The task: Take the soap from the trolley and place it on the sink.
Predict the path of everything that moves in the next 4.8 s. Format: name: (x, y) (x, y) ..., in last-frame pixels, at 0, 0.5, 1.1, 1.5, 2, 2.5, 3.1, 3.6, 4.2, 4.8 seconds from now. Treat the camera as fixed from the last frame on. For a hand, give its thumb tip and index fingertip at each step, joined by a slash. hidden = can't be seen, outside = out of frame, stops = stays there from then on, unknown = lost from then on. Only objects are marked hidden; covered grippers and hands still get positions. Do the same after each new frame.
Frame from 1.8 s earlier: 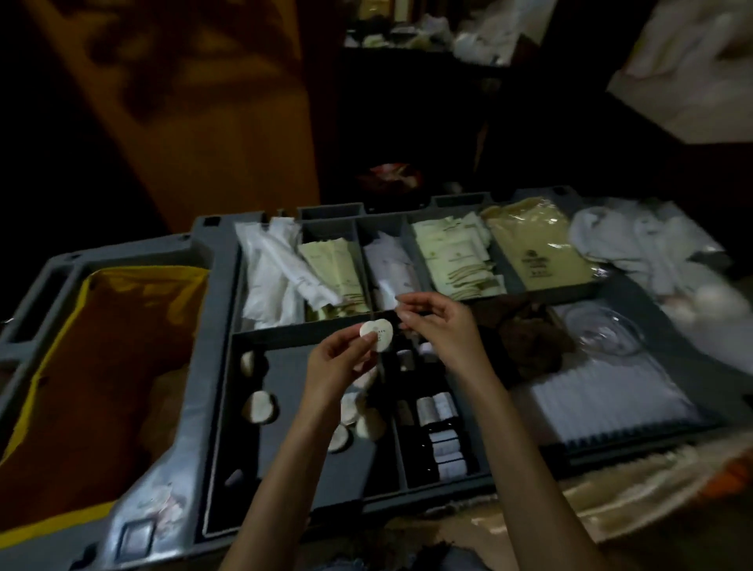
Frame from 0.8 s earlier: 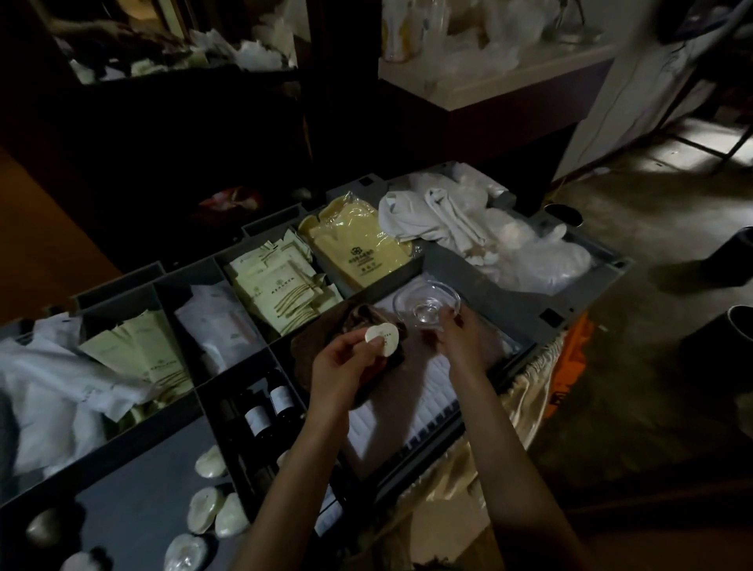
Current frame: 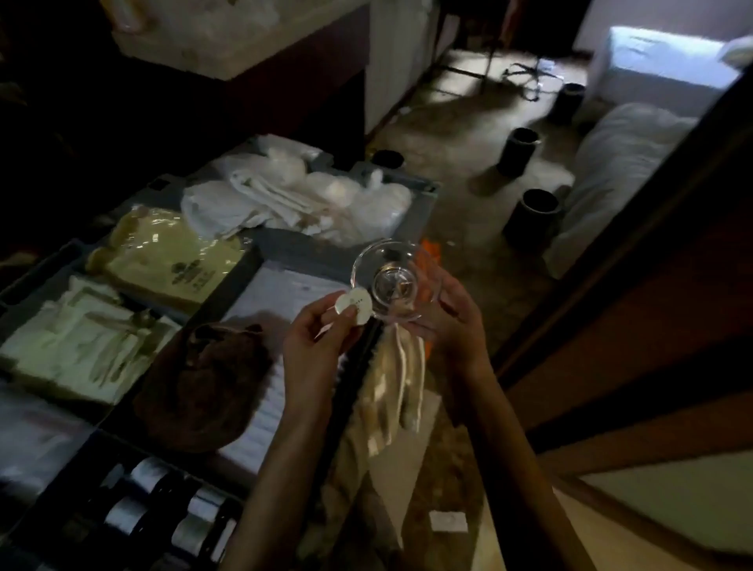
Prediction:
clear glass bowl: (395, 280) (678, 359) outside outside hidden hidden hidden hidden hidden hidden
small round white soap: (353, 306) (639, 340) outside outside hidden hidden hidden hidden hidden hidden
left hand: (354, 311)/(348, 296) (613, 340)/(608, 322) outside outside unknown
right hand: (408, 294)/(416, 270) (684, 392)/(720, 370) outside outside unknown

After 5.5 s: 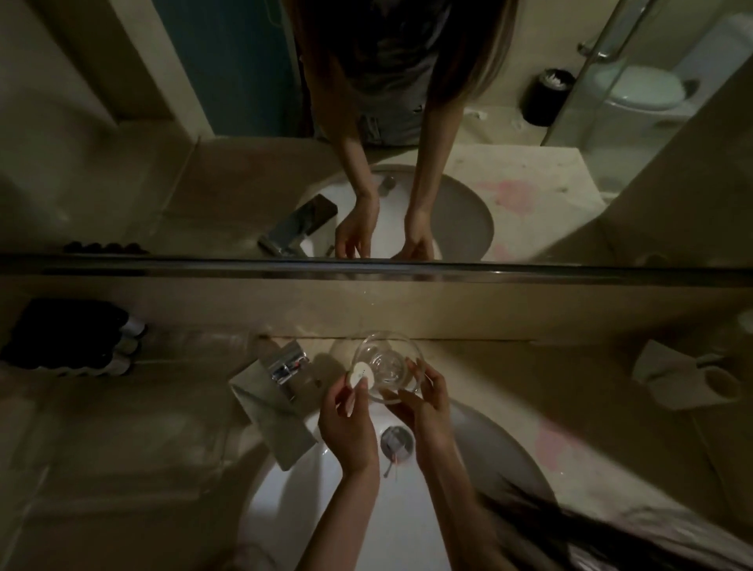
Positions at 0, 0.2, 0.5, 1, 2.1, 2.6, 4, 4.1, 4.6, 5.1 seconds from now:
clear glass bowl: (387, 366) (386, 364) (384, 366) (385, 366) (381, 364) (372, 362) stops
small round white soap: (361, 376) (358, 371) (354, 370) (359, 366) (363, 358) stops
left hand: (363, 380)/(350, 373) (360, 374)/(346, 368) (359, 376)/(343, 370) (361, 372)/(346, 367) (369, 362)/(349, 359) (387, 448)/(377, 428) outside outside outside outside
right hand: (394, 392)/(412, 363) (390, 390)/(409, 362) (388, 391)/(407, 364) (397, 377)/(413, 360) (378, 371)/(382, 362) (402, 403)/(405, 384) outside outside outside outside

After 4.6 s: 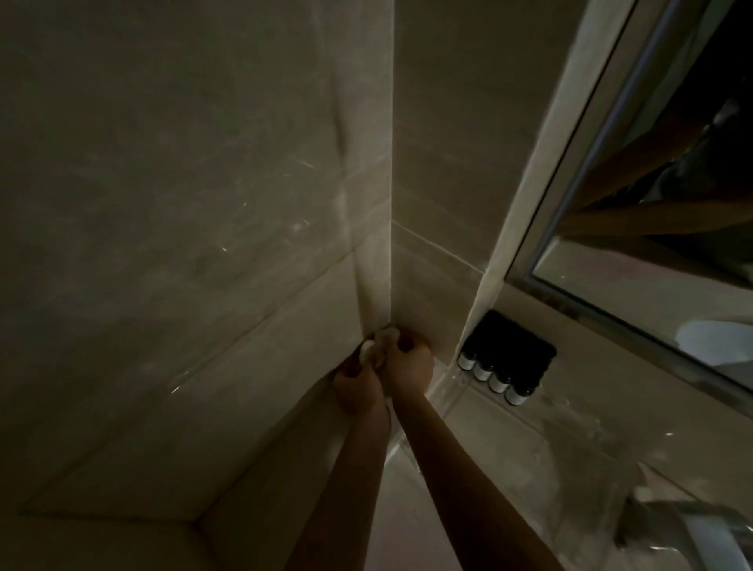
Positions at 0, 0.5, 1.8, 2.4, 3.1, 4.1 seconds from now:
small round white soap: (371, 352) (378, 370) outside outside outside outside
small round white soap: (387, 339) (404, 354) outside outside outside outside
left hand: (366, 357)/(364, 360) (375, 375)/(366, 368) outside outside outside outside
right hand: (390, 334)/(380, 339) (404, 361)/(407, 351) outside outside outside outside

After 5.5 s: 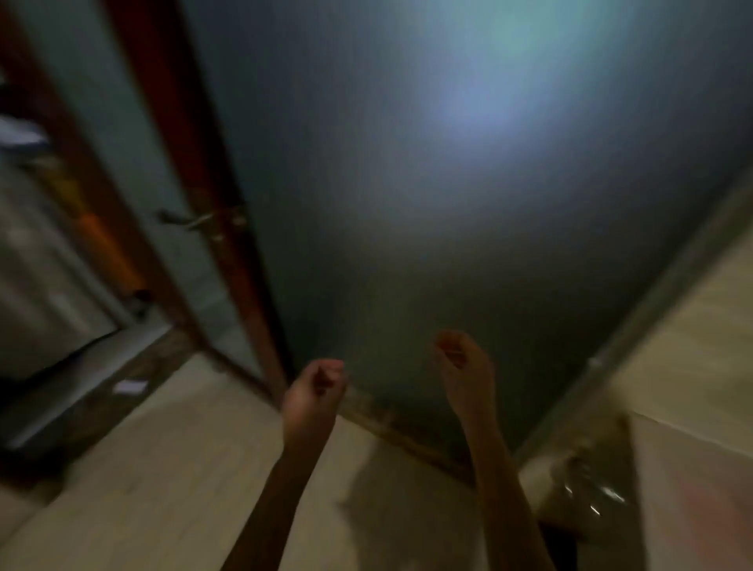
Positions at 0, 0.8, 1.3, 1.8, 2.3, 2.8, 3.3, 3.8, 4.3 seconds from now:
left hand: (344, 379)/(342, 373) outside outside outside outside outside outside outside outside
right hand: (431, 353)/(432, 343) (34, 400)/(25, 387) outside outside outside outside outside outside outside

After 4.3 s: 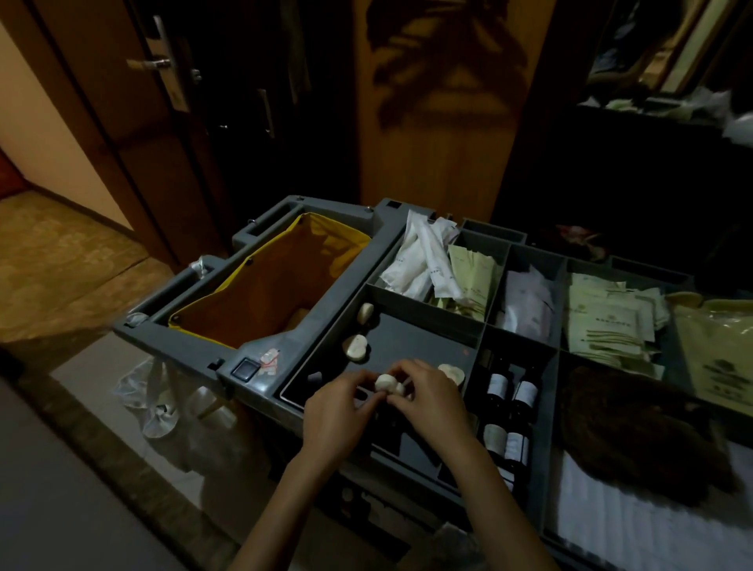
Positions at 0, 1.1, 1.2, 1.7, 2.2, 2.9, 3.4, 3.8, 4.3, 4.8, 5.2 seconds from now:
small round white soap: (388, 385) (513, 387) (617, 438) hidden hidden hidden (604, 411) (480, 360) (583, 443) hidden hidden
small round white soap: (424, 393) (424, 393) (424, 393) (424, 393) (424, 393) (424, 393) (424, 393) (429, 393) (451, 382) hidden hidden
left hand: (385, 387)/(384, 373) (507, 391)/(510, 390) (616, 445)/(611, 440) unknown
right hand: (383, 393)/(387, 380) (519, 391)/(524, 369) (624, 441)/(641, 421) unknown

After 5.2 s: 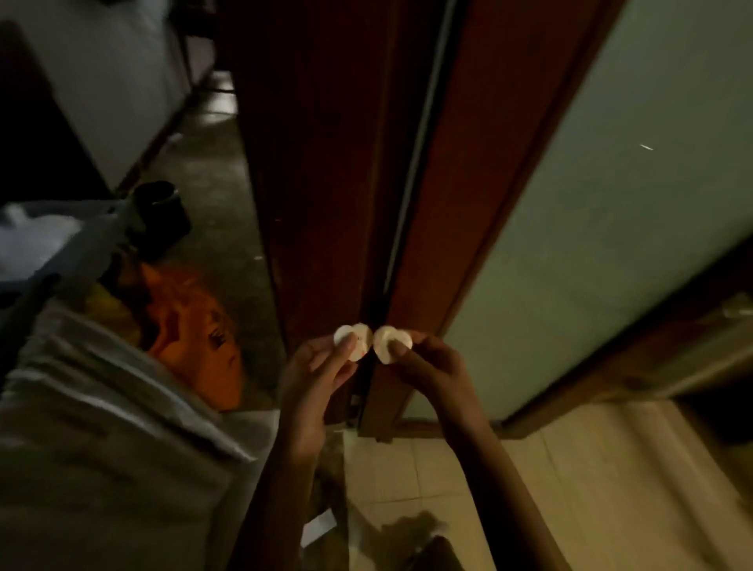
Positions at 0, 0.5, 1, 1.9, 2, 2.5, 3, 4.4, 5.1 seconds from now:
small round white soap: (392, 344) outside outside outside outside outside outside outside outside
small round white soap: (352, 341) outside outside outside outside outside outside outside outside
left hand: (351, 341)/(346, 336) outside outside outside outside outside outside outside outside
right hand: (395, 347)/(389, 338) outside outside outside outside outside outside outside outside

